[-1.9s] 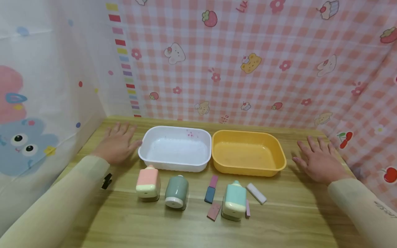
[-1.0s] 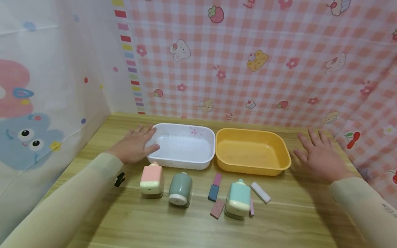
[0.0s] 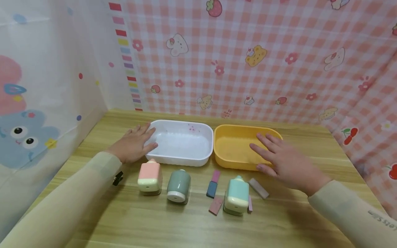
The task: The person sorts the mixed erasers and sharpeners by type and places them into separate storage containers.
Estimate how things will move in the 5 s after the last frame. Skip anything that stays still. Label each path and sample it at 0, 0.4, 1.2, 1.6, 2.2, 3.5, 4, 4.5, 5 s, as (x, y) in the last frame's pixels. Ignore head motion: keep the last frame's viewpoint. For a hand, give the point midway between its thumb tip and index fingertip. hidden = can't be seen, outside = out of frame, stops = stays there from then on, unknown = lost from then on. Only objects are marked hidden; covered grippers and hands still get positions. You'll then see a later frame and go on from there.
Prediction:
mint and cream pencil sharpener: (236, 195) (236, 195) (236, 195) (236, 195) (236, 195) (235, 187) (236, 173) (232, 162) (225, 154)
right hand: (250, 155) (239, 171) (232, 194) (232, 196) (231, 197) (231, 192) (231, 178) (228, 169) (222, 163)

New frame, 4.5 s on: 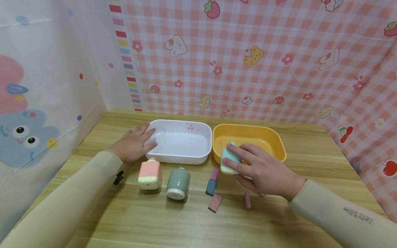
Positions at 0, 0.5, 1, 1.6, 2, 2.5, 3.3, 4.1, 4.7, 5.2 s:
mint and cream pencil sharpener: (231, 160) (224, 153) (213, 144) (193, 136) (177, 135) (168, 132) (165, 135) (170, 138) stops
right hand: (227, 167) (220, 161) (209, 151) (190, 143) (175, 142) (166, 139) (162, 140) (168, 140) stops

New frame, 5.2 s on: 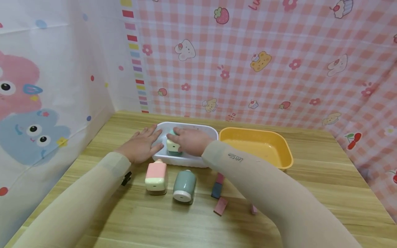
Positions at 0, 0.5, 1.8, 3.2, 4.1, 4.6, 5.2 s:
right hand: (173, 143) (172, 143) (179, 142) (183, 186) (180, 190) stops

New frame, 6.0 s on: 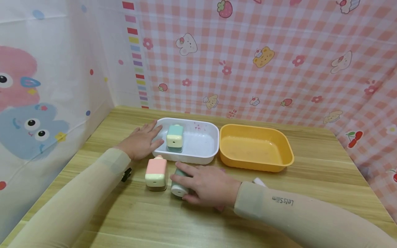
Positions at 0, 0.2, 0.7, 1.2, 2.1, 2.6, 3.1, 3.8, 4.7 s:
gray-green rounded pencil sharpener: (181, 182) (181, 182) (185, 178) (186, 174) (188, 161) (191, 150) (193, 140) (193, 134) (192, 134)
right hand: (177, 184) (177, 184) (181, 185) (182, 181) (184, 170) (188, 158) (189, 148) (188, 141) (187, 139)

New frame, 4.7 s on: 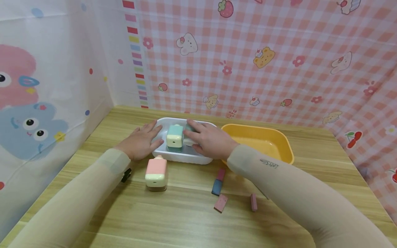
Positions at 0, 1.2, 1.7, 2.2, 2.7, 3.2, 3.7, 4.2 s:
right hand: (187, 139) (186, 139) (186, 141) (185, 140) (187, 140) (183, 141) (178, 145) (172, 152)

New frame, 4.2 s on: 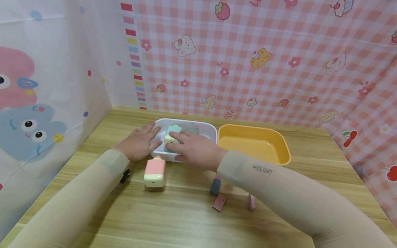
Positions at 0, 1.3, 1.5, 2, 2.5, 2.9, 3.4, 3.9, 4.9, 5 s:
right hand: (171, 152) (155, 176) (155, 177) (155, 178) (155, 178) stops

